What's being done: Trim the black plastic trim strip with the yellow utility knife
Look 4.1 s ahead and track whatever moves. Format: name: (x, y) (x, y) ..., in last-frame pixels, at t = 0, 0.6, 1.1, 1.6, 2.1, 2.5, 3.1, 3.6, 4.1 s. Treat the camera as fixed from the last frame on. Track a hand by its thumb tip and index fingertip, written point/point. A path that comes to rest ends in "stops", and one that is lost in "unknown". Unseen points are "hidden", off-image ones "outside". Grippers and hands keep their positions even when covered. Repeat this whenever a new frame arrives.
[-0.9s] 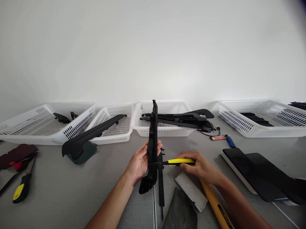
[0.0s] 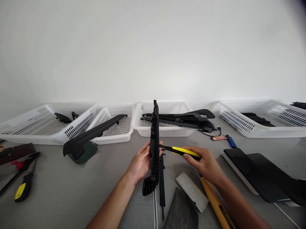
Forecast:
black plastic trim strip: (155, 146) (156, 146) (156, 141) (159, 129) (156, 124) (156, 124) (157, 123) (156, 122) (158, 124)
left hand: (152, 146)/(157, 141) (154, 146)/(159, 143) (154, 146)/(160, 143) (162, 154)/(162, 149) (155, 147)/(154, 142) (161, 153)/(158, 145) (162, 155)/(159, 145) (162, 154)/(161, 149) (164, 153)/(164, 155)
right hand: (184, 154)/(179, 151) (187, 155)/(182, 152) (186, 152)/(182, 148) (184, 148)/(181, 143) (182, 153)/(177, 149) (178, 154)/(174, 149) (179, 152)/(183, 160) stops

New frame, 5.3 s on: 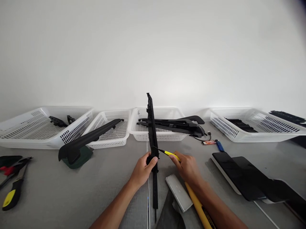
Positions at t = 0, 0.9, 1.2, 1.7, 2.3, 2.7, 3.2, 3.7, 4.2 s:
left hand: (157, 156)/(158, 158) (155, 155)/(156, 157) (147, 150)/(144, 162) (150, 152)/(147, 161) (158, 160)/(156, 157) (156, 162)/(155, 156) (156, 159)/(151, 145) (154, 158)/(150, 148) (154, 157)/(149, 149)
right hand: (170, 156)/(173, 160) (172, 154)/(178, 164) (170, 157)/(177, 166) (170, 158)/(178, 167) (171, 155)/(180, 166) (169, 157)/(177, 167) (170, 157)/(178, 167) stops

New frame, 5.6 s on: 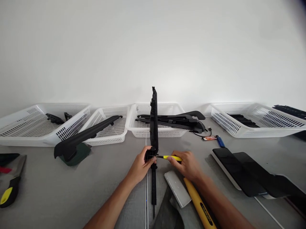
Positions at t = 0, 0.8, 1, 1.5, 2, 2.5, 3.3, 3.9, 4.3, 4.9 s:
black plastic trim strip: (154, 125) (152, 125) (152, 125) (151, 125) (154, 125) (154, 125) (152, 123) (152, 127) (153, 130) (149, 129)
slim yellow and black utility knife: (172, 158) (175, 155) (175, 155) (174, 156) (176, 153) (175, 153) (176, 151) (173, 154) (170, 157) (171, 154)
left hand: (157, 156)/(154, 150) (156, 155)/(153, 149) (155, 155)/(153, 149) (154, 154)/(152, 149) (157, 156)/(154, 151) (151, 150)/(148, 149) (153, 150)/(151, 149) (155, 155)/(154, 150) (155, 154)/(155, 152) (156, 153)/(154, 152)
right hand: (166, 157)/(174, 165) (170, 153)/(177, 162) (170, 153)/(177, 162) (170, 154)/(176, 161) (171, 151)/(176, 160) (169, 151)/(174, 159) (171, 149)/(175, 157) (168, 151)/(174, 160) (165, 154)/(168, 161) (164, 154)/(173, 162)

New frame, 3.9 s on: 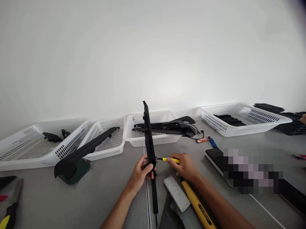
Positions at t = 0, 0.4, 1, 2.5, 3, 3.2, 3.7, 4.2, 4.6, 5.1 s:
black plastic trim strip: (149, 136) (150, 139) (145, 139) (154, 142) (157, 143) (159, 144) (154, 152) (152, 162) (154, 164) (152, 166)
slim yellow and black utility knife: (171, 160) (168, 163) (168, 161) (171, 160) (172, 159) (177, 153) (174, 157) (170, 162) (171, 159) (172, 159)
left hand: (153, 163)/(152, 158) (154, 162)/(153, 160) (154, 161)/(152, 161) (155, 162)/(155, 164) (157, 164)/(157, 163) (158, 166)/(158, 164) (154, 174)/(155, 159) (151, 160)/(155, 164) (154, 163)/(157, 161) (155, 166)/(155, 158)
right hand: (166, 158)/(172, 166) (163, 161)/(167, 168) (162, 161)/(171, 168) (165, 156)/(176, 165) (166, 155)/(177, 163) (170, 151)/(179, 162) (167, 156)/(178, 165) (165, 159)/(176, 167) (165, 157)/(174, 167) (165, 157)/(176, 167)

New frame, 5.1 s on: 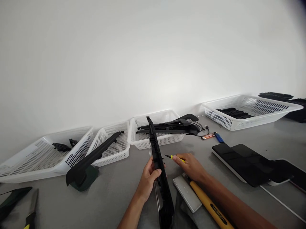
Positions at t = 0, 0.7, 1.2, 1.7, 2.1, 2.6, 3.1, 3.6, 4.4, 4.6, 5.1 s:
black plastic trim strip: (159, 168) (160, 185) (160, 185) (161, 185) (161, 186) (164, 186) (161, 186) (162, 189) (161, 194) (163, 200) (164, 205)
slim yellow and black utility knife: (178, 159) (178, 161) (177, 164) (177, 164) (179, 164) (178, 165) (178, 164) (178, 163) (179, 161) stops
left hand: (162, 168)/(162, 159) (164, 167)/(166, 171) (161, 166)/(163, 160) (160, 163)/(164, 168) (160, 163)/(164, 168) (165, 167)/(167, 166) (164, 166)/(164, 167) (162, 166)/(162, 158) (158, 163)/(164, 167) (158, 163)/(162, 170) (161, 165)/(163, 173)
right hand: (171, 157)/(183, 166) (172, 159)/(184, 167) (170, 163)/(183, 169) (171, 162)/(184, 168) (172, 162)/(185, 168) (171, 164)/(184, 169) (171, 162)/(184, 168) stops

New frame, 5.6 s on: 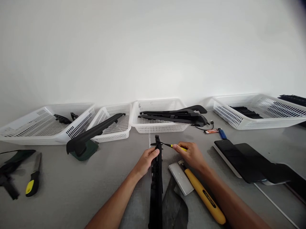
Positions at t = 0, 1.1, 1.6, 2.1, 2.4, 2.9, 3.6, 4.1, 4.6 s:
black plastic trim strip: (156, 184) (156, 183) (156, 178) (156, 175) (157, 175) (157, 174) (157, 171) (156, 170) (151, 162)
left hand: (160, 149)/(160, 157) (157, 146)/(164, 150) (156, 146)/(161, 153) (156, 146)/(163, 147) (155, 145)/(162, 145) (154, 145)/(161, 146) (155, 147)/(161, 144) (153, 144)/(159, 143) (153, 143)/(155, 149)
right hand: (172, 145)/(182, 155) (173, 146)/(179, 154) (171, 151)/(183, 159) (173, 148)/(184, 158) (172, 149)/(184, 158) (173, 148)/(183, 157) (172, 149)/(180, 158) stops

